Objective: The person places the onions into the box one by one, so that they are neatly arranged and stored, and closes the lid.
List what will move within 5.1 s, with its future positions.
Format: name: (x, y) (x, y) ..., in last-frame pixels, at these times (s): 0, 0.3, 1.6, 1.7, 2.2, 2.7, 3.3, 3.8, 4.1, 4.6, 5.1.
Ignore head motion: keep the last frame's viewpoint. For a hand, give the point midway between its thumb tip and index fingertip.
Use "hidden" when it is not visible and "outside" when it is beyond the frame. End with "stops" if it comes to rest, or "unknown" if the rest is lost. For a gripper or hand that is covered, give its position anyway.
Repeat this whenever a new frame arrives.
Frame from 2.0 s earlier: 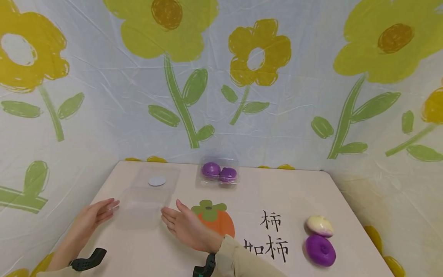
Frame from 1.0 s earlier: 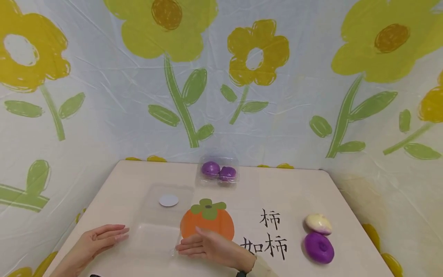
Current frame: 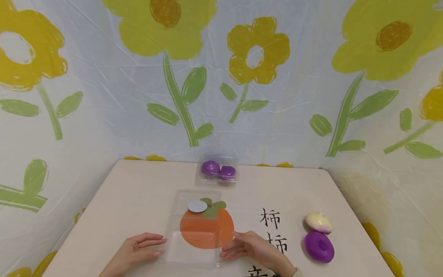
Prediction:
clear plastic clamshell box: (196, 230) (204, 229) (215, 228) (215, 228) (215, 226) (215, 230) stops
left hand: (159, 246) (170, 245) (187, 242) (187, 243) (191, 238) (194, 247) stops
right hand: (229, 244) (238, 243) (254, 240) (256, 237) (293, 227) (331, 231) (343, 235) (329, 238) (325, 241) (320, 248) (317, 250)

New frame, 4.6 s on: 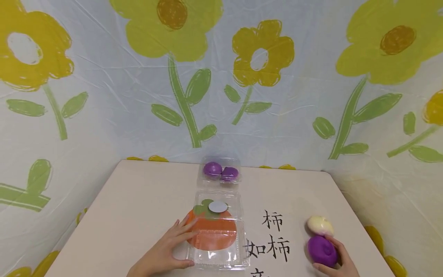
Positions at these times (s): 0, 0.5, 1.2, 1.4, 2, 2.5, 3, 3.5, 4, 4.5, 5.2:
purple onion: (323, 251) (319, 252) (294, 246) (289, 242) (278, 230) (260, 226) (233, 236) (217, 241) (209, 241) stops
right hand: (323, 251) (319, 253) (293, 247) (287, 243) (275, 229) (257, 226) (230, 236) (213, 242) (206, 243) stops

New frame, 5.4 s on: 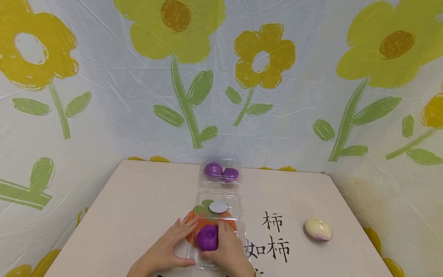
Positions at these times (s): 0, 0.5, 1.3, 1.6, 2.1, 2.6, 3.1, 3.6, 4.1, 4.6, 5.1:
cream-white onion: (318, 229) (318, 229) (318, 229) (318, 229) (318, 229) (318, 229) (318, 229) (318, 228) (319, 229) (315, 222) (305, 218)
right hand: (208, 241) (206, 241) (207, 241) (214, 236) (240, 225) (291, 212) (323, 208) (321, 224) (318, 225) (314, 218) (303, 214)

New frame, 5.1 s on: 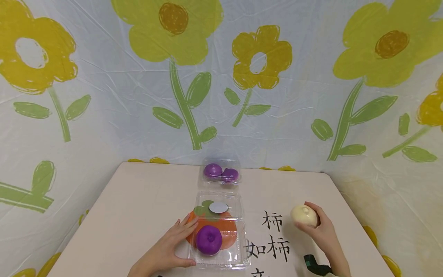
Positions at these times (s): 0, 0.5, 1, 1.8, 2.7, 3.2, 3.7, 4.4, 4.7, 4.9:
cream-white onion: (304, 217) (290, 218) (271, 223) (240, 235) (232, 248) stops
right hand: (303, 213) (288, 215) (268, 221) (236, 236) (226, 250) (224, 249) (237, 226) (250, 210) (246, 206) (247, 205)

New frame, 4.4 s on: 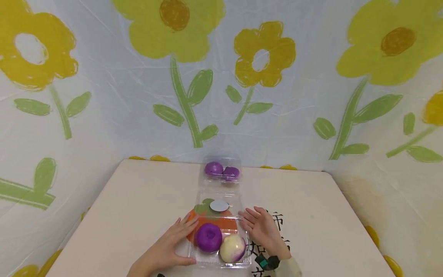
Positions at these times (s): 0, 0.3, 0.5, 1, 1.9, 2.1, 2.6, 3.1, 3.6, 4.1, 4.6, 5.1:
clear plastic clamshell box: (219, 231) (219, 230) (219, 230) (219, 229) (220, 225) (220, 225) (220, 230) (220, 236) (220, 239) (220, 240) stops
left hand: (197, 243) (198, 243) (198, 244) (197, 244) (197, 243) (197, 244) (197, 243) (197, 244) (195, 248) (189, 238) (187, 249) (192, 266)
right hand: (251, 209) (247, 205) (248, 204) (246, 203) (248, 198) (249, 196) (257, 195) (256, 207) (250, 219) (252, 229) (252, 238) (249, 254)

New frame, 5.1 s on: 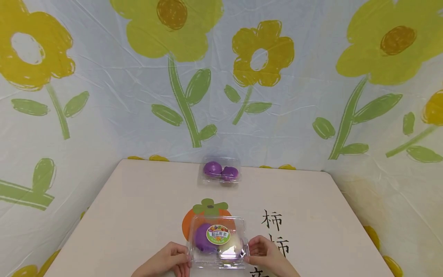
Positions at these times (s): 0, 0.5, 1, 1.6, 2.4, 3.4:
clear plastic clamshell box: (218, 242) (218, 242) (218, 243) (218, 243) (217, 238) (220, 209)
purple onion: (206, 239) (206, 239) (206, 239) (206, 239) (206, 235) (209, 207)
cream-white onion: (230, 246) (230, 246) (230, 246) (230, 246) (230, 244) (231, 214)
left hand: (190, 266) (192, 268) (192, 269) (193, 266) (191, 265) (199, 229)
right hand: (247, 254) (246, 267) (246, 266) (246, 267) (245, 265) (242, 228)

